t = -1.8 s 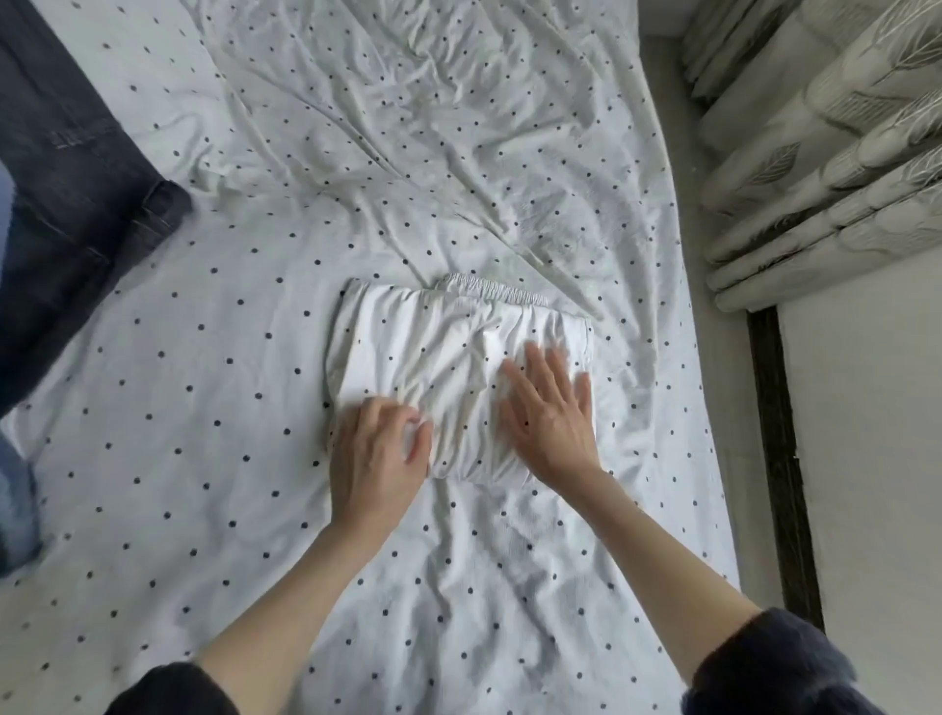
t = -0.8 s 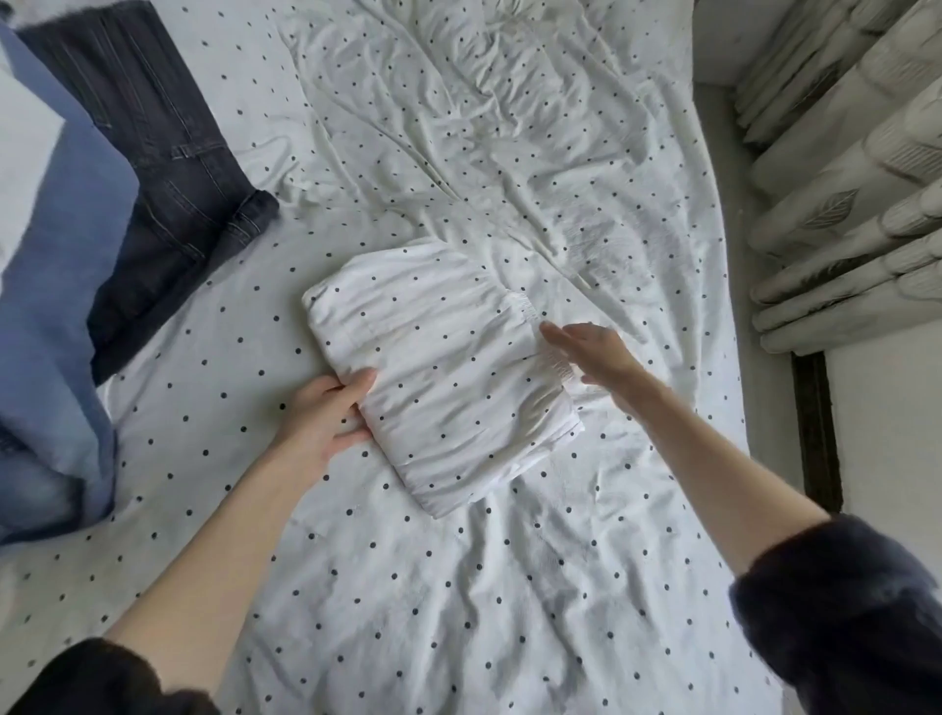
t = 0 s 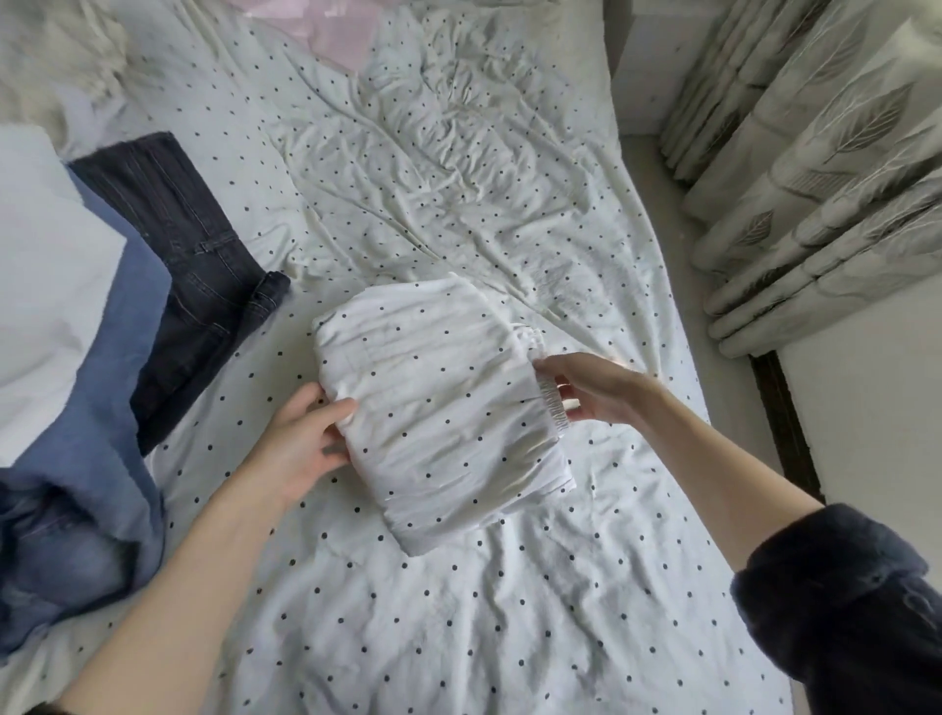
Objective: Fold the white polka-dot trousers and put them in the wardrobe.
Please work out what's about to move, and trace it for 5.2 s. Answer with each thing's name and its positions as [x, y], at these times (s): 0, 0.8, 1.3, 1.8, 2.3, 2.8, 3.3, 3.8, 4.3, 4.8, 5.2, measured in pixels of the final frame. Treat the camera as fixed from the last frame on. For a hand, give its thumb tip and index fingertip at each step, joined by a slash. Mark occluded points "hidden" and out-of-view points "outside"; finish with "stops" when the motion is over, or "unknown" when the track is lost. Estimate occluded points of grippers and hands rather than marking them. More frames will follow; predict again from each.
white polka-dot trousers: [442, 408] outside hidden hidden hidden hidden hidden hidden hidden hidden hidden
left hand: [356, 403]/[354, 391] outside unknown
right hand: [529, 366]/[524, 383] outside unknown

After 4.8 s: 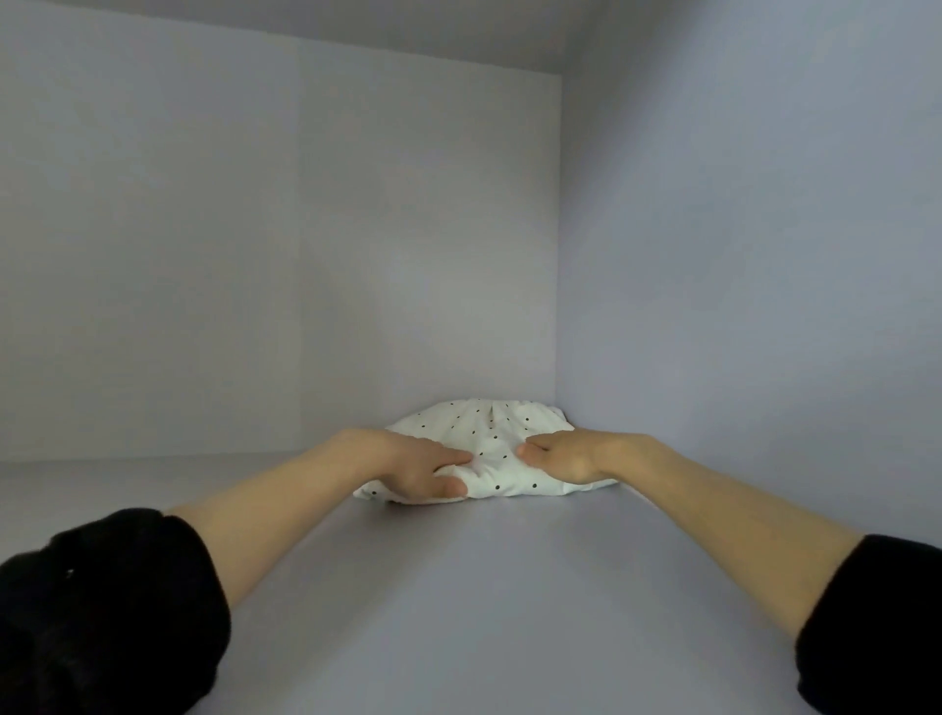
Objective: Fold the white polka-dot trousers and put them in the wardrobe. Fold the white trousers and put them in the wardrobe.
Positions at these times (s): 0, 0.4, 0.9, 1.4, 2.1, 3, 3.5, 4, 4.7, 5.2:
white polka-dot trousers: [489, 448] [505, 495] [505, 495] hidden hidden hidden hidden hidden hidden hidden
left hand: [465, 484]/[467, 451] [531, 467]/[535, 415] unknown
right hand: [515, 442]/[524, 444] [598, 463]/[608, 427] unknown

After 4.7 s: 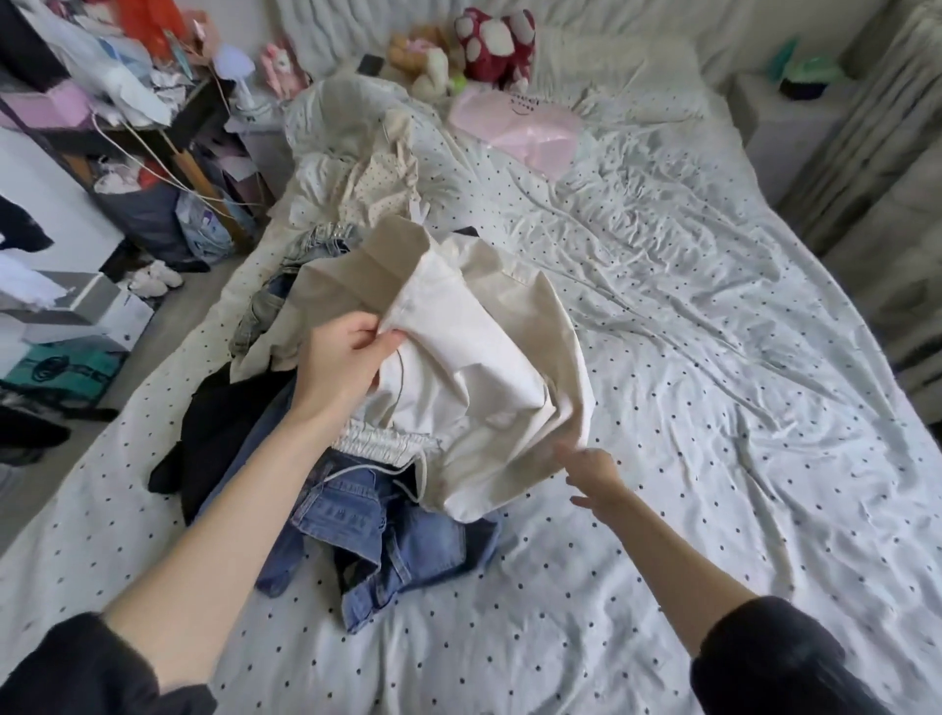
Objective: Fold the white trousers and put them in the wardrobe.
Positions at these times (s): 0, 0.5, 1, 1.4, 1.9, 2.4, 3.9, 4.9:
white drawstring trousers: [449, 361] [541, 379] [734, 396] [781, 388] [730, 408] [713, 415] [733, 483] [686, 445]
left hand: [399, 335]/[398, 338] [472, 392]/[484, 401] [834, 525]/[832, 533] outside [821, 549]/[831, 498] [774, 560]/[777, 542] [849, 511]/[848, 476] [507, 414]/[497, 404]
right hand: [557, 449]/[559, 467] [689, 395]/[710, 416] [938, 335]/[916, 344] outside outside outside outside [568, 445]/[566, 416]

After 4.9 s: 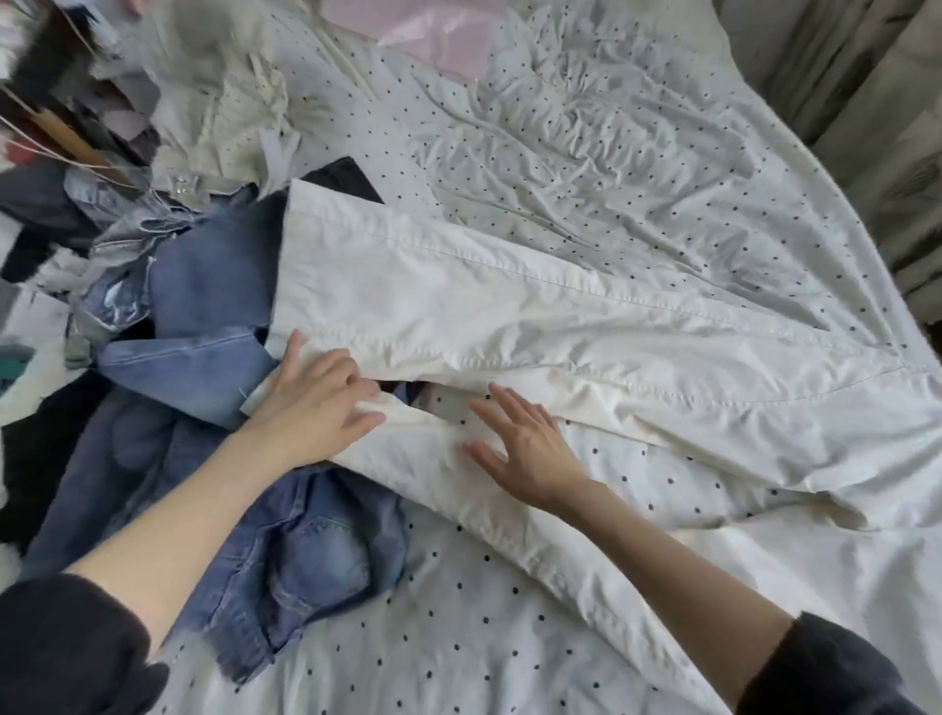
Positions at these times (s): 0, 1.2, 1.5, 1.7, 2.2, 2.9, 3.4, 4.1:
white drawstring trousers: [618, 420] [515, 448] [481, 463] [494, 442] [554, 382] [550, 413] [579, 508] [579, 508]
left hand: [382, 408]/[377, 392] [176, 623]/[178, 610] [144, 643]/[143, 651] [118, 668]/[128, 632] [334, 451]/[362, 411] [310, 405]/[338, 388] [486, 514]/[518, 477] outside/[839, 691]
right hand: [465, 438]/[469, 396] [317, 550]/[347, 523] [264, 541]/[276, 543] [295, 523]/[295, 516] [514, 429]/[516, 378] [544, 441]/[533, 398] [658, 548]/[658, 494] outside

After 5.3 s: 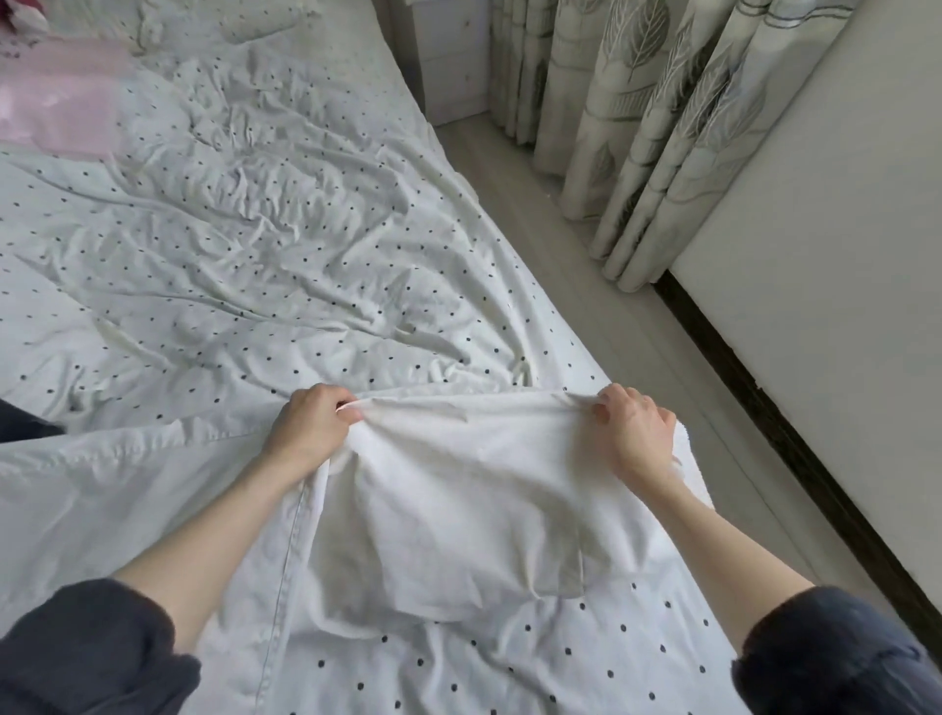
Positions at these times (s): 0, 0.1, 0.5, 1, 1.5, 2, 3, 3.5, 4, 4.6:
white drawstring trousers: [353, 494] [352, 507] [359, 513] [337, 502] [307, 521] [284, 528] [125, 552] [124, 541] [105, 545] [107, 549]
left hand: [352, 410]/[352, 417] [359, 404]/[358, 410] [376, 402]/[368, 400] [301, 572]/[296, 496] [117, 678]/[133, 621] outside/[12, 517] outside outside outside outside
right hand: [620, 413]/[605, 408] [599, 409]/[593, 402] [542, 396]/[558, 369] [402, 461]/[406, 414] [293, 480]/[344, 411] [201, 508]/[243, 444] outside outside outside [38, 620]/outside

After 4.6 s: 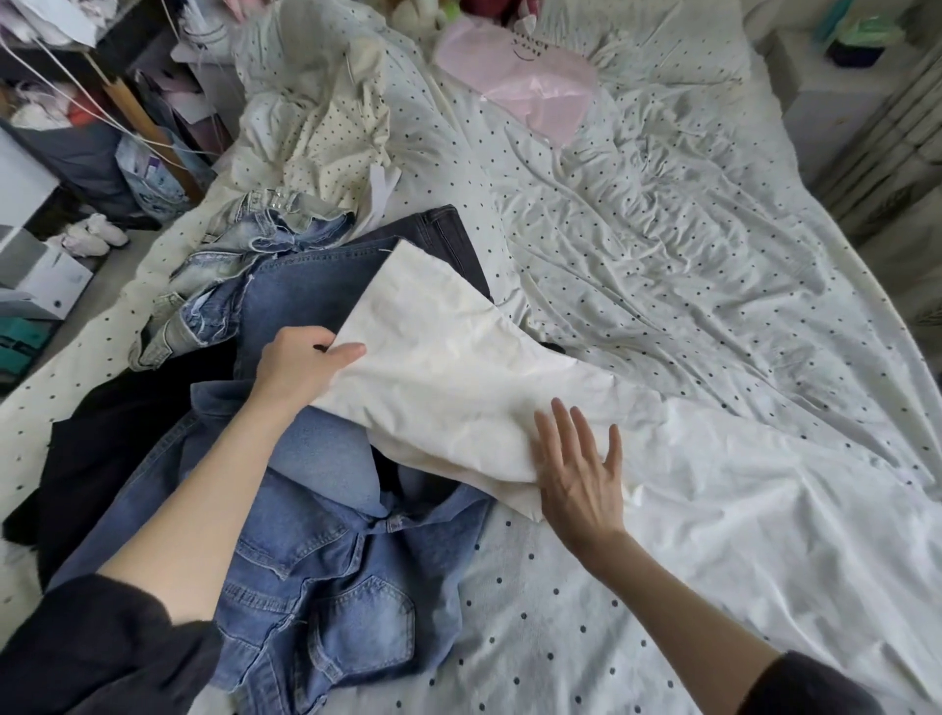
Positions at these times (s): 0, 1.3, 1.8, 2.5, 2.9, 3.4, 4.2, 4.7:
white drawstring trousers: [677, 486] [715, 504] [850, 569] outside outside [894, 582] [912, 592] [870, 560]
left hand: [360, 343]/[317, 364] [722, 532]/[717, 480] outside outside outside outside outside outside
right hand: [571, 504]/[552, 429] [808, 582]/[807, 535] outside outside outside outside outside outside

